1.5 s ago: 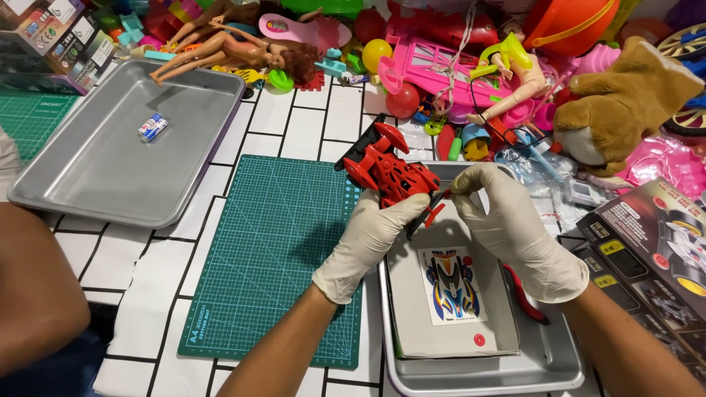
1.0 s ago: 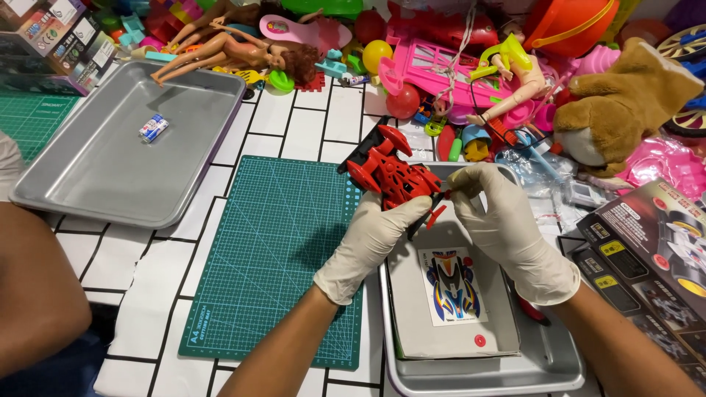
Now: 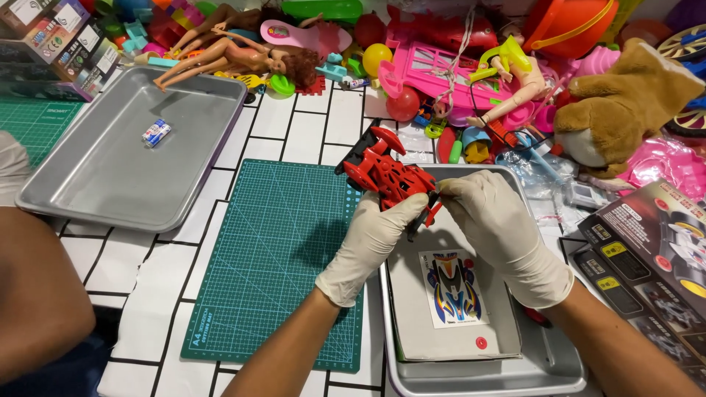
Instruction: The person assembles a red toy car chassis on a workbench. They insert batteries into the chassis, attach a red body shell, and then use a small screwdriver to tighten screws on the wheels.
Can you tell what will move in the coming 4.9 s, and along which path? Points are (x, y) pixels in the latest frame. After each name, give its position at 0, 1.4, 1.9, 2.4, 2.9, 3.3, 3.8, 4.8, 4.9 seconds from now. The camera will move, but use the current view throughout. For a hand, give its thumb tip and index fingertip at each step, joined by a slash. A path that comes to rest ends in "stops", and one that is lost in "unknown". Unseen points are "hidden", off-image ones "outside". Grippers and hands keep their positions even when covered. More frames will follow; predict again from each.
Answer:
left hand: (439, 191)/(415, 178) (442, 202)/(417, 178) (442, 197)/(432, 179) (442, 198)/(418, 177) (446, 199)/(423, 180) (447, 201)/(432, 184) (442, 202)/(419, 180) stops

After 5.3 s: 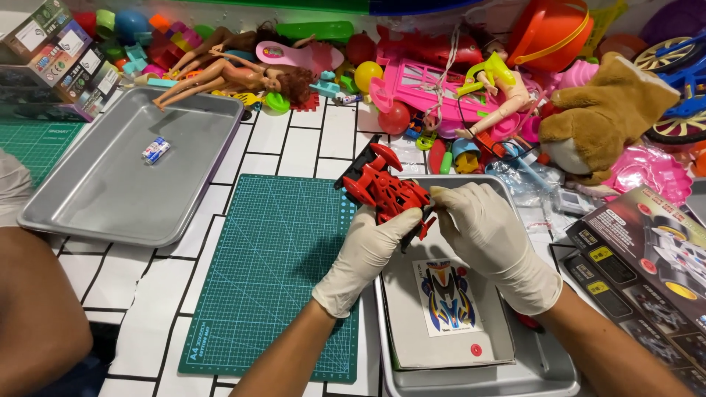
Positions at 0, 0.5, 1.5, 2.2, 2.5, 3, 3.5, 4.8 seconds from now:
red toy car: (386, 193) (387, 193) (383, 192) (381, 193) (382, 191) (378, 189) (372, 184) (368, 187)
left hand: (436, 209)/(414, 191) (434, 209)/(411, 193) (432, 207)/(409, 193) (423, 201)/(402, 187) (423, 209)/(405, 194) (419, 200)/(403, 187) (416, 188)/(394, 174) (408, 185)/(397, 191)
right hand: (442, 205)/(435, 198) (441, 208)/(434, 199) (439, 209)/(435, 198) (438, 207)/(435, 194) (437, 208)/(432, 200) (434, 212)/(430, 194) (459, 270)/(466, 261) (414, 229)/(411, 216)

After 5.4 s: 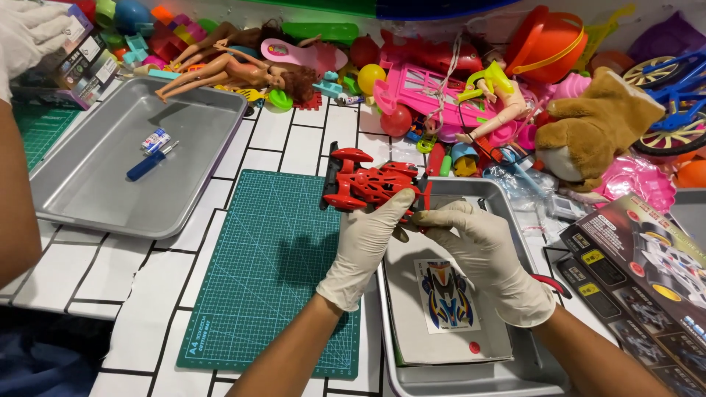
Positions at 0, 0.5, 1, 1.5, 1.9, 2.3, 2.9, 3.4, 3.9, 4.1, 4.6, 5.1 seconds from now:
left hand: (413, 186)/(407, 195) (412, 185)/(404, 189) (410, 201)/(405, 211) (405, 196)/(394, 199) (407, 200)/(400, 211) (391, 211)/(382, 208) (396, 204)/(385, 198) (403, 201)/(392, 198) (414, 197)/(404, 196) (408, 192)/(399, 195) (404, 203)/(395, 199) (406, 207)/(396, 216)
right hand: (420, 230)/(418, 217) (418, 229)/(417, 218) (425, 227)/(426, 216) (422, 225)/(422, 212) (426, 226)/(426, 217) (429, 226)/(431, 221) (425, 225)/(428, 224) (424, 223)/(421, 218) (429, 225)/(432, 216) (425, 223)/(423, 219) (422, 231)/(423, 213) (423, 226)/(429, 220)

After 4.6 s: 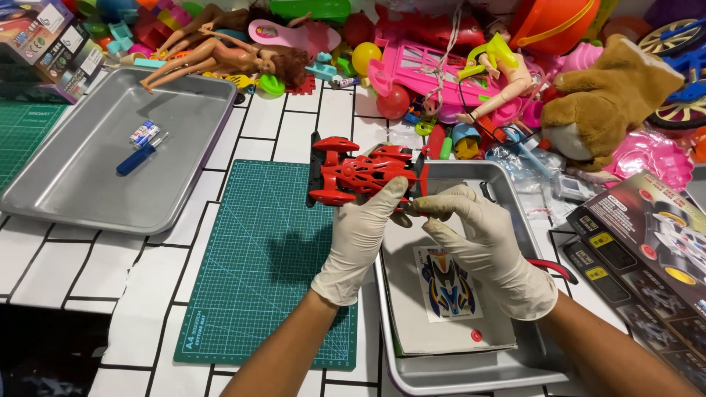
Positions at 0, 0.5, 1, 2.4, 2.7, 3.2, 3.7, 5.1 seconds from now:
left hand: (400, 189)/(392, 185) (401, 194)/(392, 203) (416, 187)/(391, 187) (391, 177)/(385, 175) (394, 186)/(388, 184) (403, 185)/(395, 180) (400, 181)/(392, 178) (405, 173)/(396, 174)
right hand: (417, 218)/(419, 200) (419, 213)/(425, 207) (422, 214)/(430, 209) (477, 260)/(467, 262) (483, 257)/(471, 259) (456, 252)/(452, 250) (440, 221)/(433, 215) (428, 210)/(424, 203)

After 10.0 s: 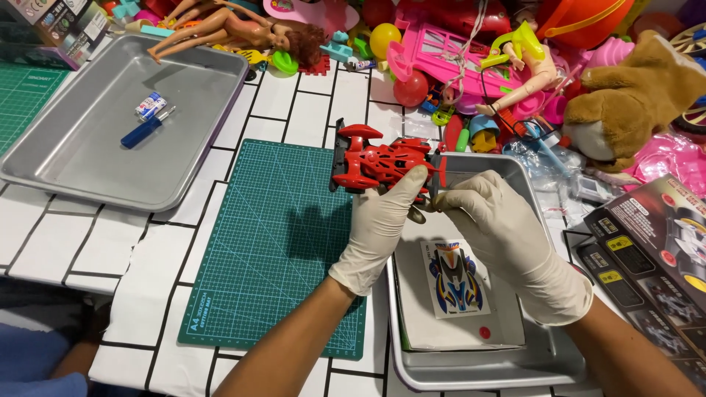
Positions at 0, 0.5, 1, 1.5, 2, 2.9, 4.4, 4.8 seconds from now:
right hand: (446, 204)/(437, 205) (443, 202)/(440, 205) (446, 199)/(438, 198) (447, 203)/(445, 201) (446, 207)/(445, 201) (454, 203)/(450, 198) (449, 209)/(445, 201) (449, 209)/(445, 202)

